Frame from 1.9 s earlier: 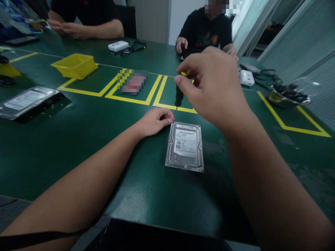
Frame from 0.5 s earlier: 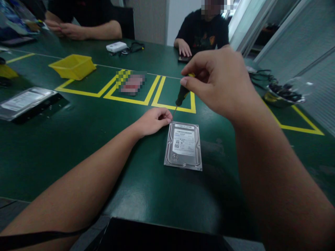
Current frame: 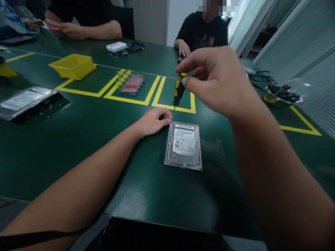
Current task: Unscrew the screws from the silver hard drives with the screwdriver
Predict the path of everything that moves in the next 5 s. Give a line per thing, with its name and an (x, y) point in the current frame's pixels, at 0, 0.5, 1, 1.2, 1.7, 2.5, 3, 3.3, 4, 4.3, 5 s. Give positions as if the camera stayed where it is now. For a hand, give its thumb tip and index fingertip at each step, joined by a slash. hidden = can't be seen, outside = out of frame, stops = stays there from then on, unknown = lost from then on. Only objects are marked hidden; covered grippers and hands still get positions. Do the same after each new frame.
black and yellow screwdriver: (178, 93) (178, 94) (179, 95) (179, 96) (180, 95) (180, 96) (180, 97) (178, 102) (177, 102) (216, 87) (210, 124)
right hand: (185, 81)/(173, 76) (186, 79)/(171, 76) (185, 82)/(175, 73) (180, 81)/(181, 80) (183, 79)/(178, 78) (183, 86)/(174, 81) (173, 79)/(184, 79) (170, 69)/(183, 75) (175, 77)/(183, 75) (220, 54)/(229, 66) (208, 128)/(213, 130)

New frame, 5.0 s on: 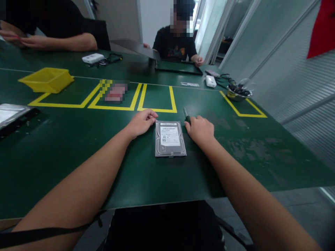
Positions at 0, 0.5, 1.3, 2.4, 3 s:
silver hard drive: (170, 138) (170, 138) (173, 143) (179, 154) (222, 160)
right hand: (187, 122)/(192, 123) (168, 135)/(181, 117) (171, 162)/(176, 133) (178, 169)/(183, 136) (222, 174)/(229, 144)

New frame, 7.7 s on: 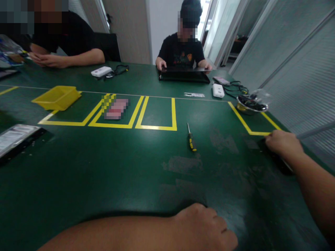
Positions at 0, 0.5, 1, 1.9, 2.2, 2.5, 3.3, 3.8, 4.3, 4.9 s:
silver hard drive: (280, 158) (282, 158) (284, 158) (282, 158) (278, 152) stops
left hand: outside/(221, 240) (231, 249)/(221, 240) (228, 245)/(221, 239) (227, 243)/(221, 240) (227, 246)/(220, 240) (229, 248)/(219, 241) outside/(220, 243) stops
right hand: (262, 141)/(269, 139) (261, 142)/(264, 138) (264, 138)/(266, 138) (263, 139)/(266, 142) (268, 152)/(271, 153) (276, 154)/(280, 156) (279, 154)/(281, 157) (276, 153)/(282, 158) (279, 155)/(280, 158) unknown

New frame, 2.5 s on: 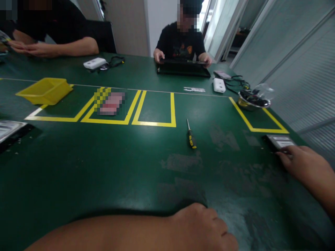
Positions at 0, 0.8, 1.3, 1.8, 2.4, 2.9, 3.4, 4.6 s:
left hand: (230, 250)/(220, 243) outside/(221, 245) outside/(221, 245) outside/(221, 245) outside/(221, 247) outside/(221, 247) stops

